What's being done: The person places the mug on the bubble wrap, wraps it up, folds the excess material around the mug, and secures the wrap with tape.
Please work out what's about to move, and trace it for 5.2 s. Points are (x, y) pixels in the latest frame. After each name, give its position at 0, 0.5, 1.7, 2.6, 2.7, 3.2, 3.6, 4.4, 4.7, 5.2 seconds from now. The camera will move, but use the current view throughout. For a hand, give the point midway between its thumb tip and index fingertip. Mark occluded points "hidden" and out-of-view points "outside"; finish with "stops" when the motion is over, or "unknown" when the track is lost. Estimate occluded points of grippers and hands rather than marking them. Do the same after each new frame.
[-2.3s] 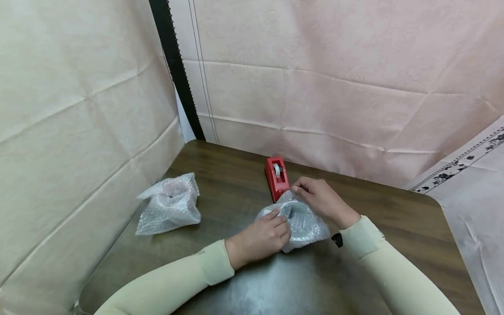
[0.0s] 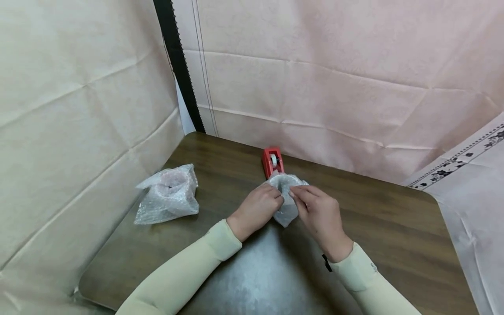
pale green mug in bubble wrap: (285, 197) (283, 197) (291, 196) (289, 197) (290, 197) (289, 197) (280, 199) (275, 212) stops
left hand: (278, 202) (277, 202) (282, 201) (283, 205) (284, 205) (283, 207) (271, 209) (265, 223) (264, 223) (265, 219)
right hand: (290, 191) (282, 193) (283, 212) (300, 208) unknown

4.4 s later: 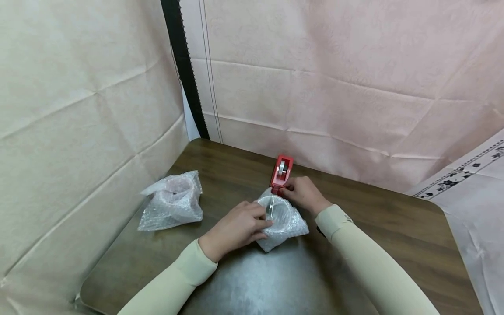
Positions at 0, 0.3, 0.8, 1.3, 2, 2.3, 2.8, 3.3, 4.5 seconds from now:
right hand: (280, 192) (276, 193) (271, 191) (275, 198) (281, 186) (275, 188) (269, 197) (271, 194) unknown

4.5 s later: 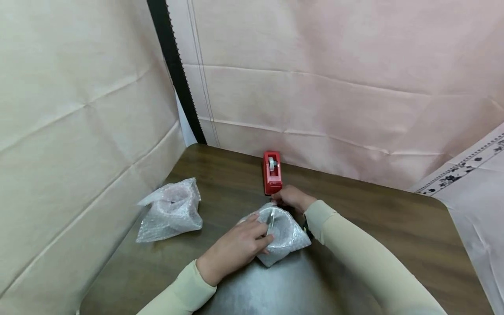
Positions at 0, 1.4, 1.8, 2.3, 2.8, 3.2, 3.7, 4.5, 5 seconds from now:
strip of clear tape: (272, 217) (271, 216) (277, 208) (280, 205) (280, 205) (272, 212) (270, 217) stops

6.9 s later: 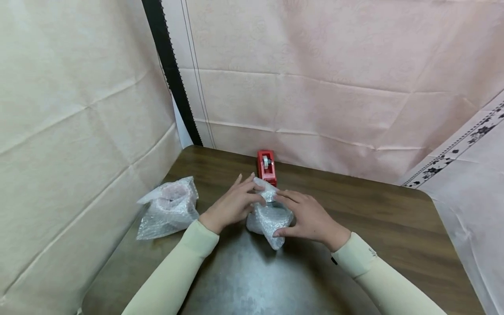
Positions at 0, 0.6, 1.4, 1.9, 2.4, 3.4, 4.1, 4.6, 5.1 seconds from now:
pale green mug in bubble wrap: (269, 215) (269, 215) (273, 214) (272, 214) (271, 214) (272, 208) (273, 205) (274, 206) (276, 208)
left hand: (257, 207) (258, 200) (264, 210) (262, 212) (262, 211) (262, 205) (263, 202) (265, 203) (267, 203)
right hand: (273, 214) (270, 217) (280, 179) (266, 178) (266, 177) (276, 180) (279, 176) (277, 181) (277, 181)

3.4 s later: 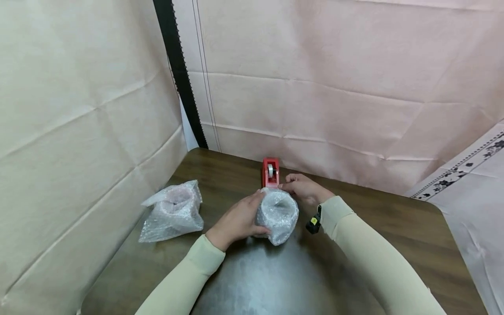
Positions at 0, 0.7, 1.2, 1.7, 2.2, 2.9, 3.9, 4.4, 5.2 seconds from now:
strip of clear tape: (275, 186) (276, 186) (277, 189) (279, 190) (279, 192) (283, 202) (288, 225) (287, 232) (284, 240)
right hand: (282, 187) (285, 183) (283, 188) (284, 188) (285, 191) (290, 203) (294, 227) (292, 235) (289, 243)

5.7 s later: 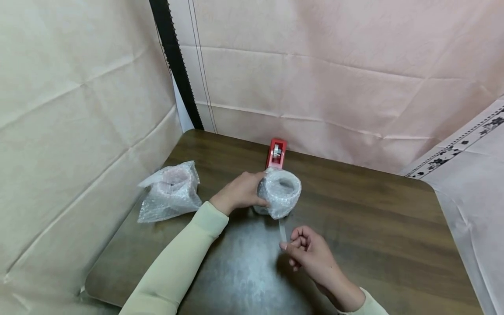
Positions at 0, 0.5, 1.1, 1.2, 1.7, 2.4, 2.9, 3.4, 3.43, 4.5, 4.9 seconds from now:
pale green mug in bubble wrap: (279, 193) (279, 192) (278, 192) (278, 191) (278, 192) (277, 192) (279, 194) (278, 194) (278, 195) (281, 200) (278, 205)
strip of clear tape: (283, 233) (285, 232) (284, 225) (282, 220) (283, 216) (286, 219) hidden hidden hidden hidden hidden
left hand: (267, 191) (267, 190) (267, 189) (267, 189) (266, 191) (265, 190) (267, 192) (265, 193) (265, 193) (281, 196) (276, 201)
right hand: (284, 242) (290, 238) (285, 229) (283, 224) (283, 219) (287, 219) (283, 213) unknown

